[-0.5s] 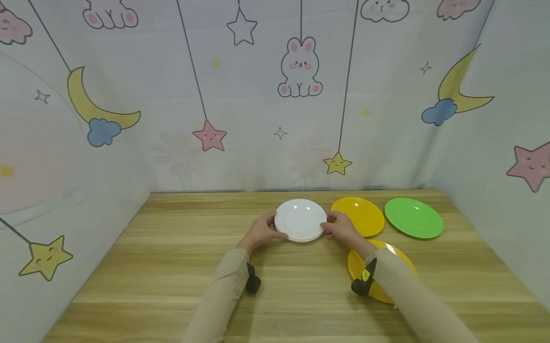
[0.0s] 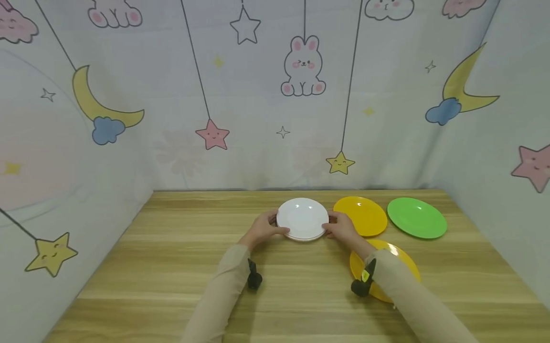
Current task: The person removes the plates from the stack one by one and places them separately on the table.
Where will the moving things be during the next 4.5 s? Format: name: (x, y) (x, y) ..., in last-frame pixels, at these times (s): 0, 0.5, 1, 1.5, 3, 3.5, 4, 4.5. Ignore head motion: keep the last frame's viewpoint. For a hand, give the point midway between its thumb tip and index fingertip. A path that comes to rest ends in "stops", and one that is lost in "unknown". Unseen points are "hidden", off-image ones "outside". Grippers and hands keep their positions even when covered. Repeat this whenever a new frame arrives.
white plate: (302, 218) (301, 218) (301, 217) (300, 220) (290, 215) (277, 210) (261, 208) (250, 210)
left hand: (279, 218) (282, 217) (280, 217) (275, 217) (264, 211) (252, 207) (236, 206) (226, 209)

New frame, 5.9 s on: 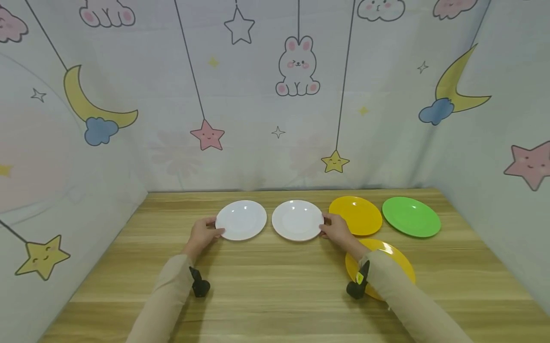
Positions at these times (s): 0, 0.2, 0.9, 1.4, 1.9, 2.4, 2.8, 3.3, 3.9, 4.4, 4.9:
left hand: (218, 224) (217, 223) (228, 214) (251, 214) (265, 217) (269, 218) (269, 219) (274, 226) (271, 223) (269, 221) (266, 216)

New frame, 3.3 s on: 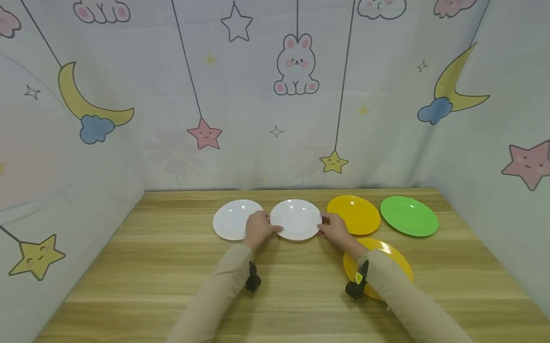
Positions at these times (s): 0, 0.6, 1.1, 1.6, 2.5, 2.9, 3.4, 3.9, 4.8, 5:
white plate: (296, 219) (294, 220) (294, 219) (291, 218) (268, 207) (248, 202) (228, 203) (205, 206) (184, 217) (185, 218)
left hand: (273, 225) (269, 223) (267, 221) (264, 216) (240, 206) (220, 204) (200, 205) (178, 211) (159, 226) (159, 228)

